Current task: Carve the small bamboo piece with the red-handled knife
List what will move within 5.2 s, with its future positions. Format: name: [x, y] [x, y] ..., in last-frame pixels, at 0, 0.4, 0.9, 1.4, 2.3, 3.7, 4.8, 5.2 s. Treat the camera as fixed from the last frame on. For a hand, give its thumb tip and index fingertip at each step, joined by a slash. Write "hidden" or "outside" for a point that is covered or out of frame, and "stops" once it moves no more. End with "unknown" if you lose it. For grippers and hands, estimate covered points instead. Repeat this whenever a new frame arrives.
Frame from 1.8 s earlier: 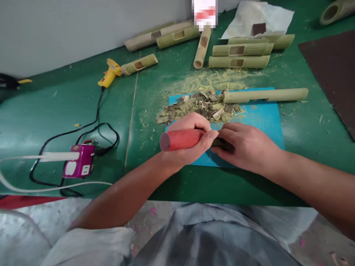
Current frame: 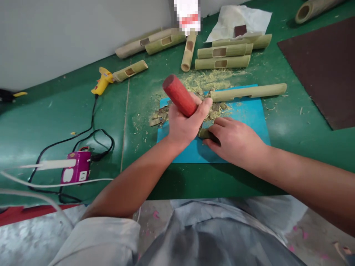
red-handled carving knife: [186, 104] [184, 107] [182, 109] [180, 119] [180, 108] [179, 106] [192, 111] [188, 106]
left hand: [217, 96]/[200, 116] [210, 104]/[201, 115] [197, 109]/[197, 116] [199, 108]/[195, 118] [202, 101]/[197, 112] [206, 104]/[197, 120] [219, 108]/[208, 119] [212, 102]/[197, 121]

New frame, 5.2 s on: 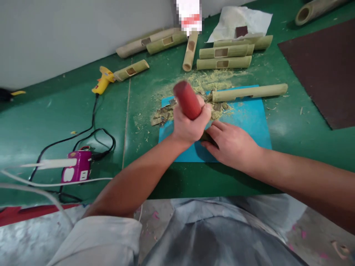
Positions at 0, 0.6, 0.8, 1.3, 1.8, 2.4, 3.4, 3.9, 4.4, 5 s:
red-handled carving knife: [191, 106] [190, 102] [189, 103] [187, 103] [187, 103] [190, 106] [189, 103] [180, 101] [186, 103] [175, 91]
small dark green bamboo piece: [208, 137] [210, 136] [211, 136] [210, 135] [210, 134] [210, 134] [209, 136] [208, 133] [208, 133] [208, 129]
left hand: [215, 102]/[199, 120] [218, 96]/[205, 115] [217, 99]/[205, 117] [215, 97]/[205, 115] [212, 96]/[202, 117] [213, 100]/[206, 116] [213, 97]/[203, 117] [205, 92]/[195, 116] [212, 95]/[201, 115] [187, 78]/[198, 107]
right hand: [206, 139]/[206, 138] [208, 138]/[210, 137] [210, 137]/[210, 137] [209, 136]/[209, 136] [210, 137]/[210, 135] [208, 136]/[210, 134] [205, 139]/[207, 138] [205, 136]/[207, 137] [205, 137]/[207, 138] [214, 131]/[209, 128]

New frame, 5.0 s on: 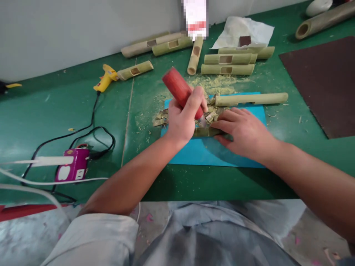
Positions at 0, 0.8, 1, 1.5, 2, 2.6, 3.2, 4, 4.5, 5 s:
red-handled carving knife: [183, 95] [203, 95] [242, 76] [230, 94] [232, 100] [232, 104] [222, 95] [231, 87] [228, 87] [226, 86]
left hand: [196, 84]/[203, 111] [227, 94]/[230, 86] [209, 109]/[208, 97] [207, 137]/[205, 131] [207, 137]/[206, 131] [207, 137]/[206, 132] [207, 134]/[207, 128] [209, 132]/[207, 126] [208, 134]/[206, 128] [206, 131]/[208, 130]
right hand: [216, 135]/[211, 132] [210, 115]/[203, 104] [221, 99]/[216, 85] [209, 107]/[216, 97] [206, 114]/[216, 104] [204, 112]/[213, 114] [197, 96]/[207, 107] [208, 85]/[218, 105] [209, 83]/[215, 104] [209, 84]/[215, 102]

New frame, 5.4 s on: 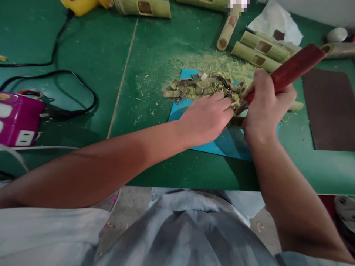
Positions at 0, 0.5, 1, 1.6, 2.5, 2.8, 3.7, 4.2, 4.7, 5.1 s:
red-handled carving knife: [282, 77] [287, 90] [287, 90] [288, 90] [288, 88] [288, 89] [275, 82] [284, 78] [281, 76] [276, 74]
right hand: [257, 67]/[252, 91] [260, 75]/[255, 102] [261, 74]/[257, 97] [260, 79]/[259, 97] [258, 77]/[251, 95] [259, 75]/[251, 95] [245, 77]/[250, 98] [257, 73]/[253, 94] [254, 71]/[250, 94] [247, 75]/[249, 93]

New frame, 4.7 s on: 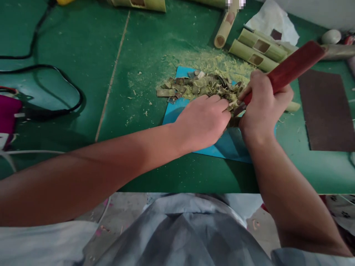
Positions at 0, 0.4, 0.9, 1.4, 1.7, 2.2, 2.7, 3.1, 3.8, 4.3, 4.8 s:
red-handled carving knife: [281, 75] [275, 74] [273, 70] [283, 76] [283, 76] [279, 76] [268, 75] [274, 74] [287, 78] [284, 75] [270, 73]
small dark green bamboo piece: [232, 122] [230, 121] [226, 117] [229, 120] [232, 123] [232, 123] [229, 122] [228, 116] [230, 120] [231, 120] [227, 119]
left hand: [222, 119]/[219, 124] [224, 122]/[219, 122] [222, 119]/[219, 116] [220, 123]/[218, 119] [221, 123]/[219, 123] [222, 122]/[218, 124] [224, 122]/[220, 121] [221, 118]/[216, 115] [221, 125]/[218, 119] stops
right hand: [253, 70]/[249, 94] [245, 74]/[247, 93] [243, 75]/[246, 93] [256, 66]/[252, 90] [251, 68]/[251, 95] [248, 68]/[246, 94] [238, 75]/[249, 96] [244, 77]/[246, 95] [257, 64]/[254, 93] [259, 55]/[250, 92] [240, 74]/[249, 92]

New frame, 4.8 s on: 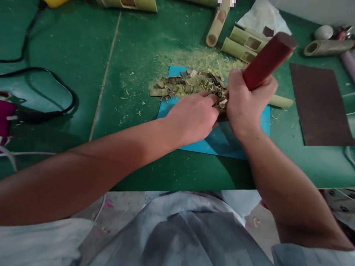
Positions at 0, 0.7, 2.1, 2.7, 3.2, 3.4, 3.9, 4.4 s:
red-handled carving knife: [260, 69] [275, 68] [272, 70] [270, 70] [264, 66] [271, 64] stops
right hand: [231, 72]/[239, 89] [246, 63]/[243, 87] [253, 53]/[244, 84] [247, 49]/[243, 84] [232, 63]/[241, 83] [244, 63]/[246, 84] [245, 51]/[241, 80] [244, 49]/[239, 81]

